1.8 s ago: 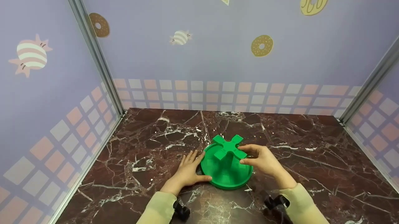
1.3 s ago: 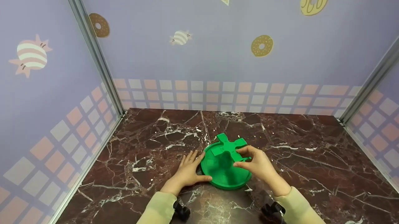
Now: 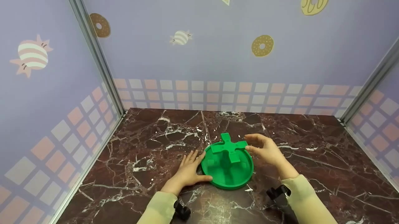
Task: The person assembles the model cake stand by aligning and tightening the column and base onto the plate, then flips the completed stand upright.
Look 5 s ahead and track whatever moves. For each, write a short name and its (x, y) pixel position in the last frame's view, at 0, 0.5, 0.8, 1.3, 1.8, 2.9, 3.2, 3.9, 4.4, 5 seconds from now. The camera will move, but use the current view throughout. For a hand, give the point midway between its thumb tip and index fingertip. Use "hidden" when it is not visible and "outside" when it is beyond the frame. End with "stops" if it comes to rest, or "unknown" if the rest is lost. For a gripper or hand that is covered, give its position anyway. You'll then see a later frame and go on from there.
right hand: (242, 139) (242, 143) (242, 146) (240, 148) (237, 152) (232, 156) (243, 143) (242, 142) (241, 145) (238, 149)

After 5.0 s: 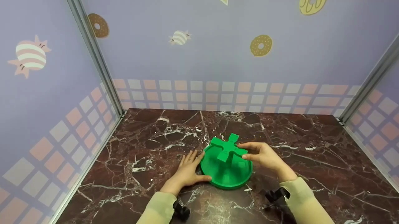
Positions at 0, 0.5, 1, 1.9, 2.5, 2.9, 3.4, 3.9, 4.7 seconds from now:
right hand: (237, 149) (235, 152) (234, 153) (233, 153) (233, 154) (233, 153) (233, 154) (237, 153) (244, 163)

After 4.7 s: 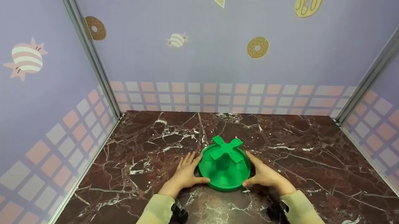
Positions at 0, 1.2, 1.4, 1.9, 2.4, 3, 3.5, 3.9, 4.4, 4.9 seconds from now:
green cross-shaped base with column: (226, 148) (226, 148) (226, 146) (229, 137) (228, 127) (227, 124) (224, 127) hidden hidden hidden
round green cake stand plate: (224, 170) (225, 170) (225, 169) (225, 163) (227, 155) (228, 152) (227, 149) (229, 148) stops
right hand: (242, 164) (243, 166) (242, 165) (243, 161) (247, 153) (248, 148) (249, 146) (254, 142) (256, 141) (254, 144)

